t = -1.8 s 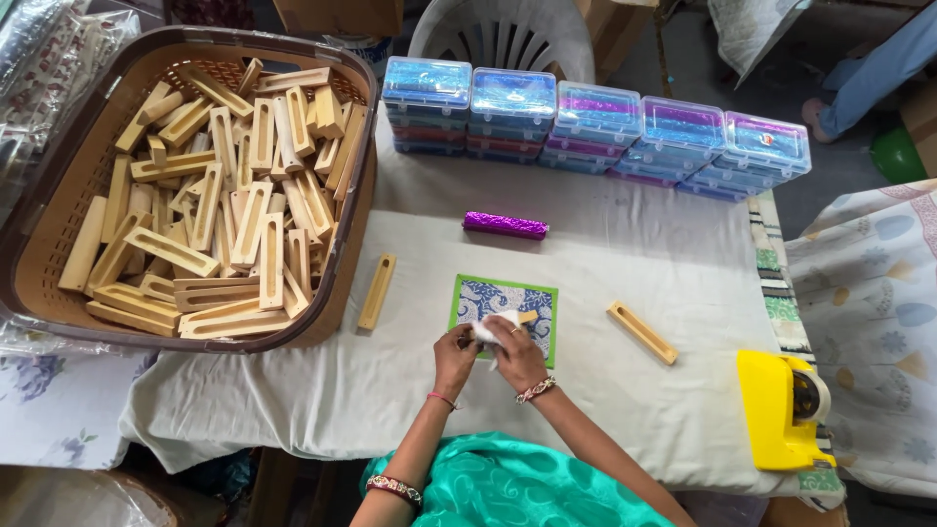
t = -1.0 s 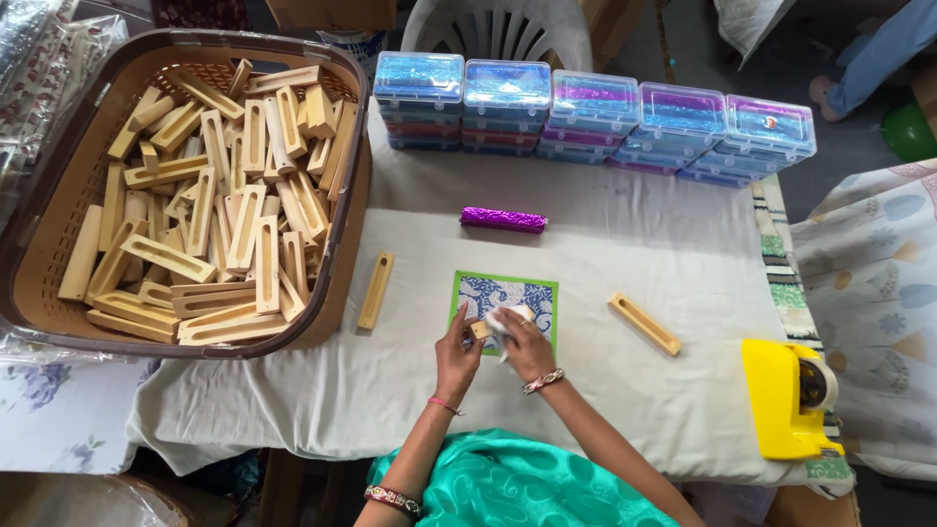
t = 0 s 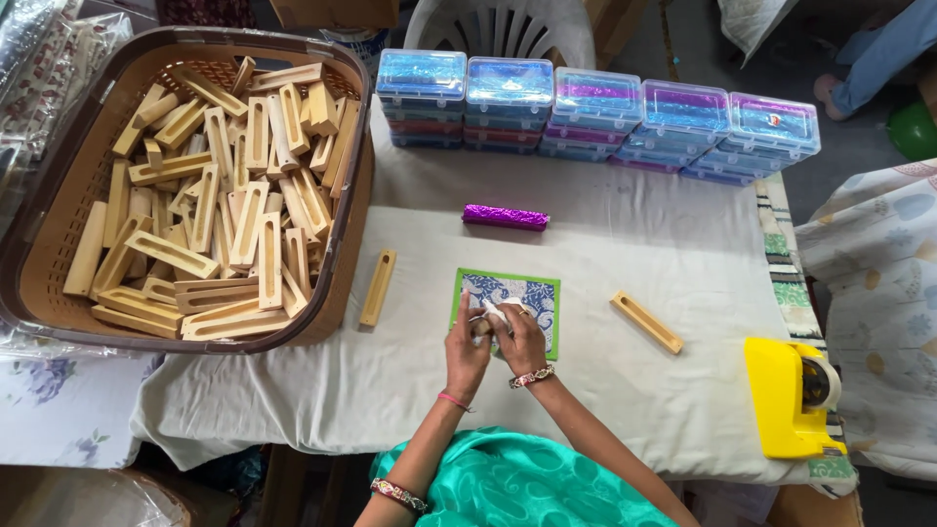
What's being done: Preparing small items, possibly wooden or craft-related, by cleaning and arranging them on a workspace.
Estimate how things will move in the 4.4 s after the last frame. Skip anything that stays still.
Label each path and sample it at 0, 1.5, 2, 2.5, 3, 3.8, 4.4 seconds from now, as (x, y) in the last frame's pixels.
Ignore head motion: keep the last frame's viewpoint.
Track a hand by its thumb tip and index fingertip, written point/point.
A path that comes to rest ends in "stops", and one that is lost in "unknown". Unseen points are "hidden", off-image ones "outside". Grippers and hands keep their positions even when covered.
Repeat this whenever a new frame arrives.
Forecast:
white wiping cloth: (495, 315) (524, 312) (510, 321) (516, 311) (489, 311) (481, 327) (496, 316)
slotted wooden holder: (490, 319) (485, 318) (492, 314) (488, 316) (470, 322) (468, 329) (473, 330)
left hand: (489, 332)/(465, 289) (477, 331)/(469, 325) (496, 323)/(486, 300) (490, 318)/(480, 302) (469, 332)/(453, 311) (473, 338)/(462, 322) (470, 342)/(457, 329)
right hand: (494, 318)/(499, 309) (523, 317)/(523, 301) (512, 313)/(514, 297) (516, 295)/(516, 286) (492, 319)/(482, 309) (476, 324)/(473, 316) (494, 326)/(490, 321)

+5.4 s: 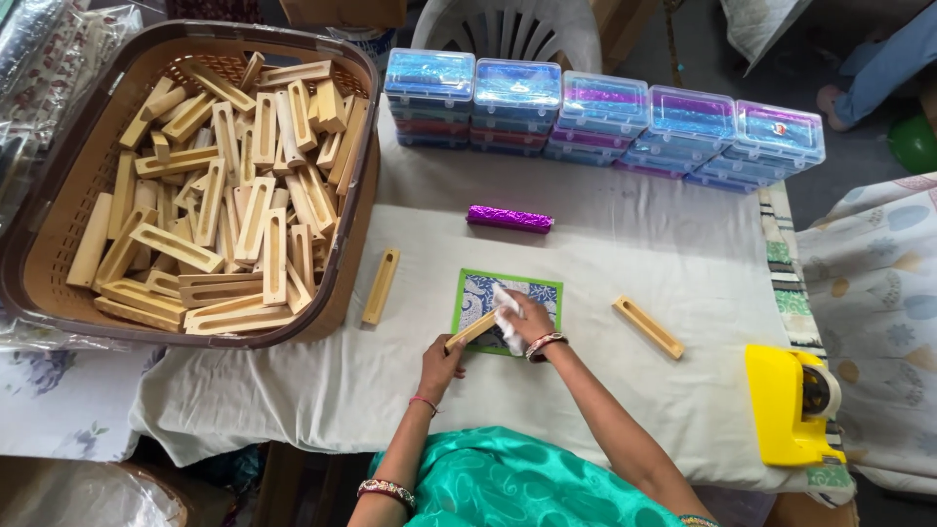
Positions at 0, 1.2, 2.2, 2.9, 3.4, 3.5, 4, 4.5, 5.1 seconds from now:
white wiping cloth: (507, 315) (474, 326) (518, 297) (508, 313) (469, 335) (489, 326) (541, 350) (587, 350) (587, 350)
slotted wooden holder: (474, 329) (481, 326) (478, 335) (474, 337) (490, 333) (484, 334) (483, 346) (530, 358) (653, 315)
left hand: (465, 339)/(462, 341) (444, 331)/(460, 341) (470, 359)/(463, 334) (467, 355)/(462, 333) (459, 353)/(458, 339) (461, 353)/(459, 341) (454, 345)/(451, 336) (503, 350)/(503, 333) (442, 354)/(445, 346)
right hand: (505, 306)/(507, 290) (480, 342)/(474, 320) (504, 316)/(502, 316) (501, 326)/(498, 323) (473, 353)/(462, 340) (488, 343)/(478, 331) (544, 354)/(541, 340) (547, 357)/(548, 342) (648, 331)/(661, 314)

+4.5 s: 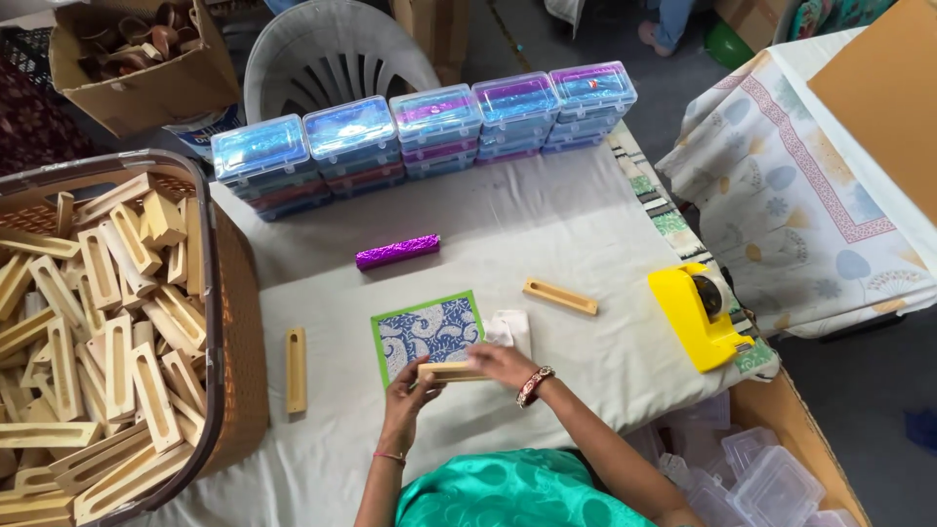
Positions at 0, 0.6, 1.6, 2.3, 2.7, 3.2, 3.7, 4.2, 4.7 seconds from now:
white wiping cloth: (508, 332) (508, 332) (508, 332) (505, 345) (523, 322) (539, 317) (534, 325) (535, 320) (540, 320)
slotted wooden holder: (455, 372) (553, 283) (552, 284) (570, 286) stops
left hand: (428, 375)/(426, 358) (378, 402)/(380, 392) (375, 403)/(381, 392) (378, 393)/(383, 382) (386, 404)/(386, 395) (69, 462)/(87, 439) (118, 325)/(120, 319) (213, 217)/(170, 218) (174, 251)/(168, 247)
right hand: (473, 363)/(472, 346) (556, 298)/(562, 277) (559, 296)/(560, 274) (507, 333)/(514, 298) (530, 327)/(526, 308) (540, 323)/(547, 312) (533, 330)/(543, 321) stops

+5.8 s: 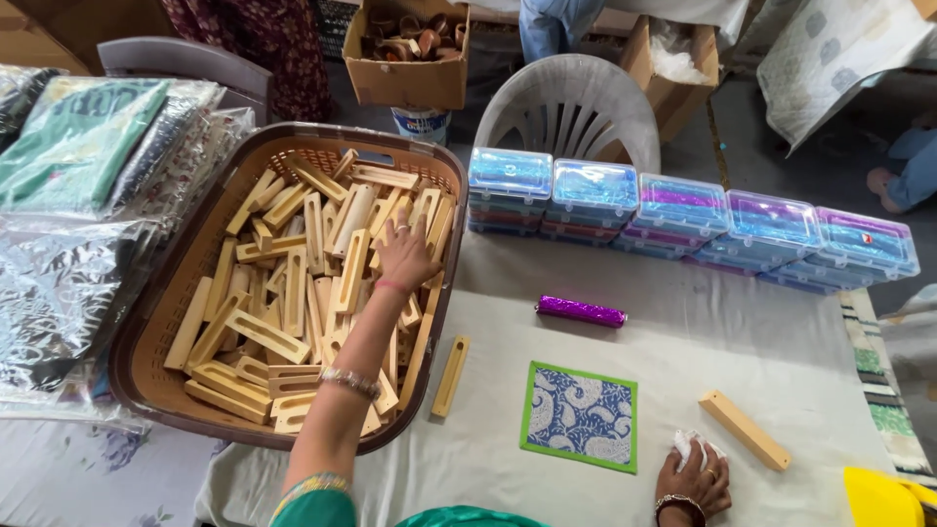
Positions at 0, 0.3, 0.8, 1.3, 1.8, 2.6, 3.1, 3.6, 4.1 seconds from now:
white wiping cloth: (688, 446) (689, 454) (696, 450) (687, 456) (690, 457) (690, 450) (692, 453) (685, 447) (651, 429)
slotted wooden holder: hidden hidden (338, 218) (318, 328) (334, 328) (504, 384) (505, 387) (565, 413) (553, 403)
left hand: (445, 263)/(416, 213) (441, 243)/(404, 192) (367, 234)/(320, 204) (289, 350)/(289, 337) (311, 387)/(305, 363) (464, 416)/(446, 385) (498, 424)/(483, 399) (533, 430)/(528, 414) (536, 442)/(520, 429)
right hand: (675, 453)/(691, 445) (674, 459)/(692, 447) (681, 456)/(695, 449) (678, 463)/(688, 456) (675, 458)/(690, 452) (676, 457)/(691, 447) (676, 457)/(693, 444) (670, 455)/(688, 439) (645, 435)/(654, 415)

